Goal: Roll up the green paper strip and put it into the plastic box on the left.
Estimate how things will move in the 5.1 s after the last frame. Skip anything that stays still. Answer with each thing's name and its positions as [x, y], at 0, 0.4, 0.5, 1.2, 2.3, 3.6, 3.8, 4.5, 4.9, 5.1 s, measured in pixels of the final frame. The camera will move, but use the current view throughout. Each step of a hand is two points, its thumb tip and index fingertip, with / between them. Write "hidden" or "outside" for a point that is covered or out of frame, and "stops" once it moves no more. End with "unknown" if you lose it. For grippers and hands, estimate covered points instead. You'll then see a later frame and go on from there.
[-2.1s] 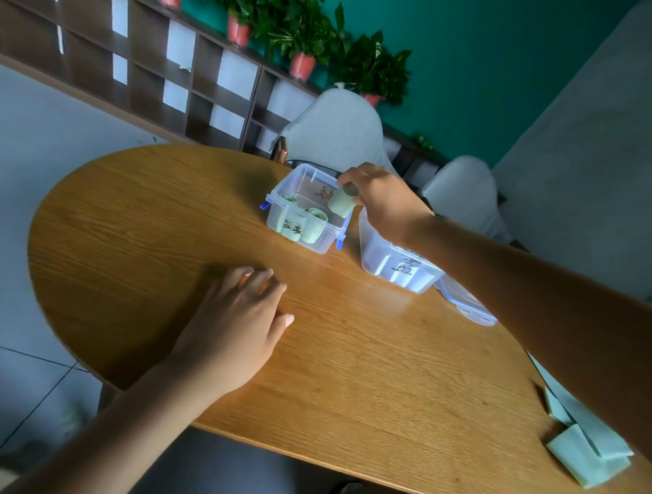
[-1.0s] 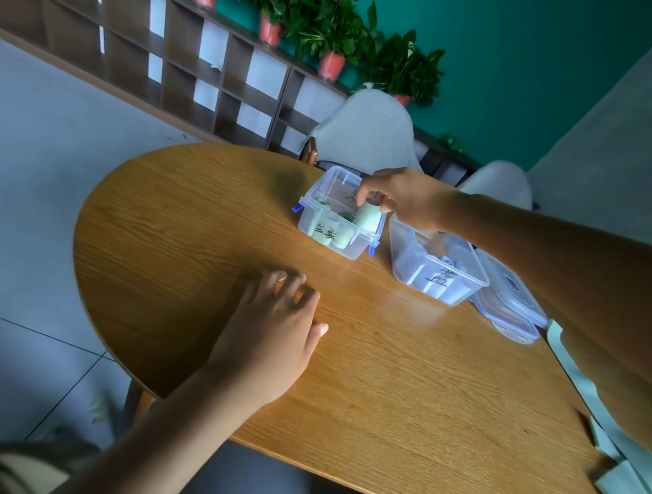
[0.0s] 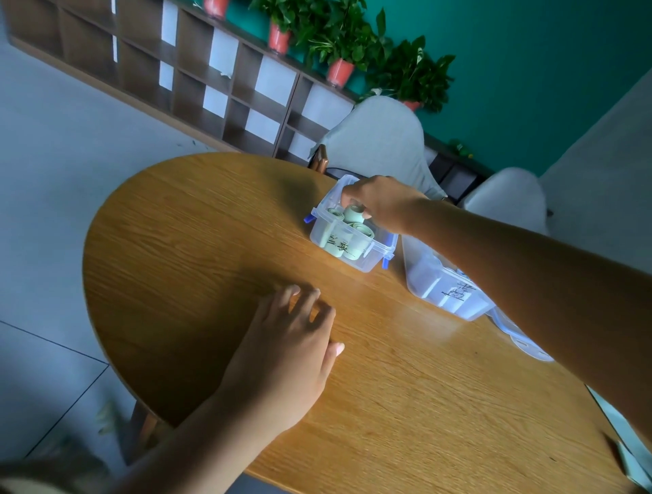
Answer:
green paper strip: [634, 469] [634, 469] [634, 469] [634, 469] [634, 469] outside outside [618, 411] [622, 407] [643, 424]
green paper strip: [618, 423] [618, 423] [618, 423] [618, 423] [618, 423] [618, 423] [618, 423] [607, 397] [593, 401] [580, 414]
left hand: [332, 344]/[318, 317] [334, 343]/[320, 318] [333, 343]/[319, 319] [333, 344]/[321, 316] [394, 375]/[381, 343] [439, 428]/[430, 391] [437, 430]/[428, 394] [436, 427]/[430, 392] [457, 406]/[450, 375] [492, 379]/[479, 339]
right hand: [376, 206]/[346, 203] [367, 221]/[346, 212] [366, 222]/[347, 215] [373, 208]/[348, 211] [443, 277]/[428, 282] [639, 463]/[632, 447] [647, 433]/[632, 414] outside [643, 295]/[641, 292] [601, 303]/[593, 298]

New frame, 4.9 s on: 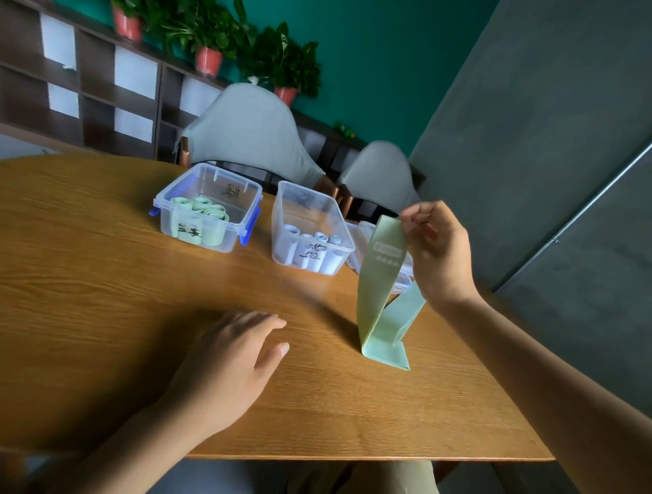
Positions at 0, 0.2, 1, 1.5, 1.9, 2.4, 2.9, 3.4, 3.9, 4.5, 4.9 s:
green paper strip: [374, 300] [352, 303] [242, 300] [254, 333] [263, 353] [262, 345] [266, 355] [263, 378] [267, 377] stops
green paper strip: [404, 310] [391, 321] [398, 317] stops
left hand: [287, 341]/[289, 320] [293, 308]/[294, 281] [225, 242]/[229, 246] [237, 239]/[233, 229] [248, 282]/[255, 266] [230, 302]/[256, 285] [235, 343]/[264, 328] [254, 399]/[261, 390] [267, 440]/[262, 445] [268, 430]/[257, 437] [259, 427]/[252, 425]
right hand: [409, 221]/[403, 218] [372, 232]/[363, 229] [270, 327]/[268, 305] [276, 344]/[281, 289] [271, 374]/[266, 340] [259, 377]/[261, 332] [265, 379]/[272, 323] [286, 394]/[287, 350] [287, 446]/[292, 437] [286, 425]/[291, 432] [289, 418]/[292, 417]

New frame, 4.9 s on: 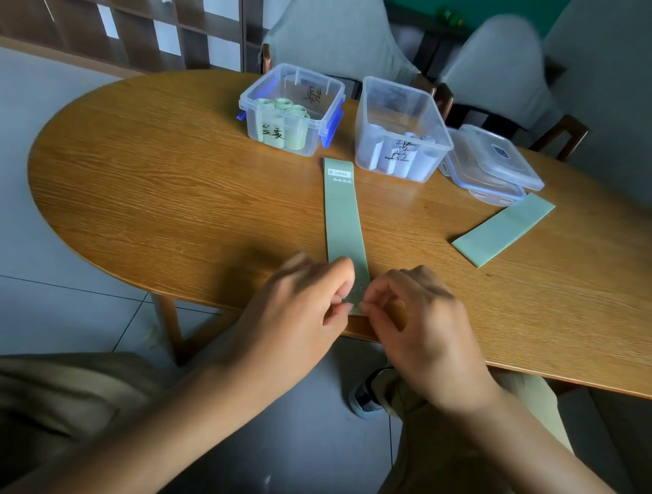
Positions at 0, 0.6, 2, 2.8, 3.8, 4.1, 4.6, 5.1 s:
green paper strip: [345, 236] [344, 238] [342, 204] [338, 205] [344, 205] stops
left hand: [340, 306]/[333, 300] [346, 305]/[336, 311] [337, 244]/[332, 232] [298, 227]/[320, 213] [340, 239]/[342, 227] [335, 242]/[342, 228] [334, 248]/[334, 208] [325, 253]/[345, 213]
right hand: [369, 304]/[372, 302] [376, 312]/[374, 315] [357, 247]/[357, 240] [359, 217]/[363, 186] [375, 209]/[375, 197] [371, 246]/[370, 226] [368, 252]/[368, 228] [356, 268]/[351, 230]

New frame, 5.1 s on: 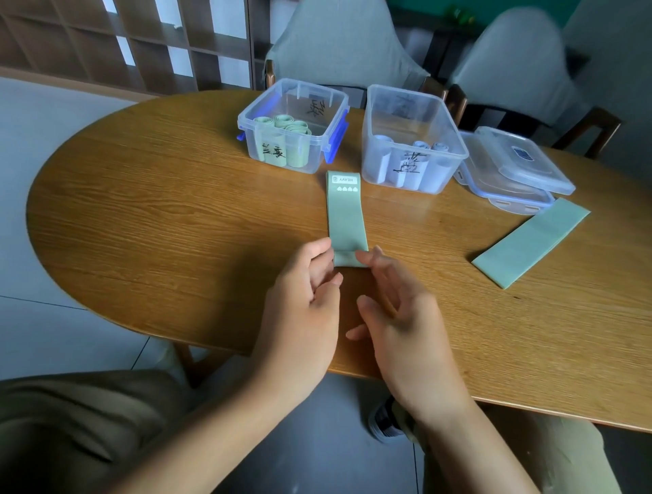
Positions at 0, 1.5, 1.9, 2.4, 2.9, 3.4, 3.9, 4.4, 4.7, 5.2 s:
green paper strip: [347, 224] [340, 207] [339, 201] [339, 194] [339, 189] [340, 225] [336, 249] [334, 249] [334, 246] [334, 235]
left hand: [327, 282]/[346, 240] [316, 240]/[322, 209] [306, 237]/[314, 207] [300, 231]/[309, 201] [292, 228]/[302, 200] [313, 248]/[310, 223] [328, 269]/[322, 256] [320, 264]/[318, 246] [318, 260]/[317, 247] [303, 273]/[319, 240]
right hand: [363, 297]/[354, 256] [343, 258]/[352, 222] [350, 251]/[348, 223] [349, 236]/[342, 200] [354, 214]/[342, 195] [348, 258]/[335, 230] [338, 278]/[353, 240] [337, 292]/[344, 250] [344, 290]/[343, 251] [331, 267]/[344, 221]

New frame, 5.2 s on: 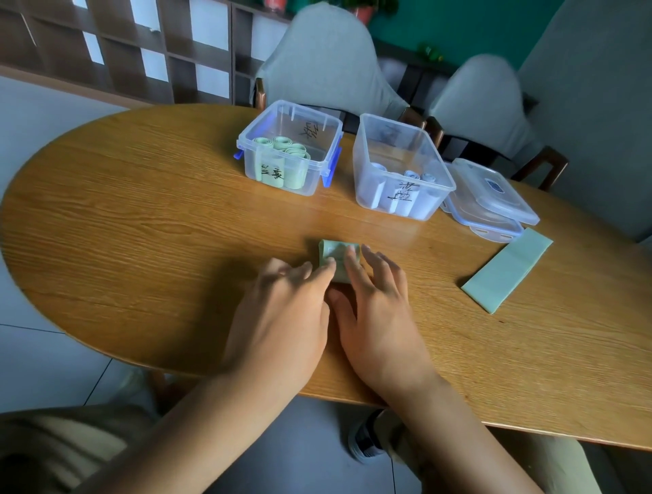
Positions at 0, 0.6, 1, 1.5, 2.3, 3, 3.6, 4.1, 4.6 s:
green paper strip: [340, 261] [337, 255] [332, 247] [333, 234] [318, 237] [304, 221] [320, 123] [319, 143] [317, 157]
left hand: [311, 300]/[326, 265] [303, 274]/[310, 238] [298, 267]/[303, 243] [297, 261]/[304, 240] [309, 244]/[302, 212] [280, 222]/[282, 213] [268, 236]/[269, 233] [277, 249]/[273, 242] [279, 250]/[275, 243]
right hand: [336, 292]/[347, 247] [345, 296]/[342, 262] [354, 270]/[344, 241] [342, 248]/[334, 218] [319, 247]/[321, 219] [315, 213]/[307, 203] [340, 111]/[337, 109] [332, 134]/[321, 134] [309, 151]/[309, 148]

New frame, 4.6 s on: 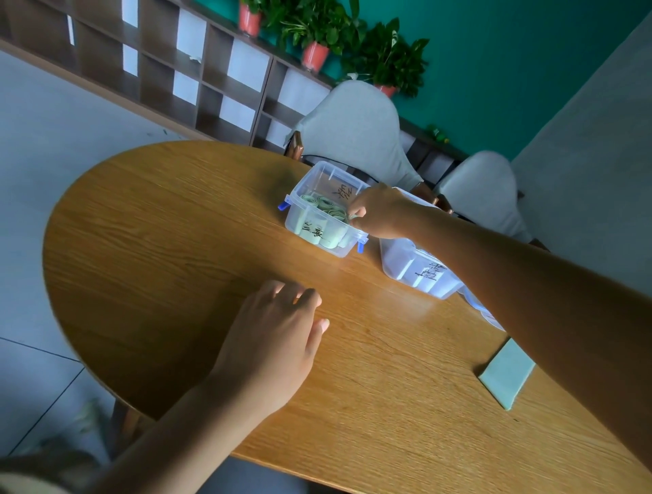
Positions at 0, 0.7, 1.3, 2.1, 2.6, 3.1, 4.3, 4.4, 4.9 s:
green paper strip: [509, 370] [509, 370] [509, 370] [545, 355] [556, 356] [532, 380] [399, 351] stops
left hand: [324, 318]/[316, 307] [327, 321]/[320, 308] [320, 332]/[316, 311] [324, 332]/[326, 305] [380, 346]/[384, 326] [498, 353]/[497, 359] [369, 272]/[368, 268] [363, 275]/[359, 267] [377, 329]/[376, 314]
right hand: [351, 217]/[348, 213] [376, 206]/[355, 204] [422, 280]/[406, 268] [492, 388]/[497, 370] [497, 380]/[494, 369] [534, 348]/[524, 344] [424, 392]/[424, 365] [417, 400]/[421, 373] [400, 398]/[411, 354]

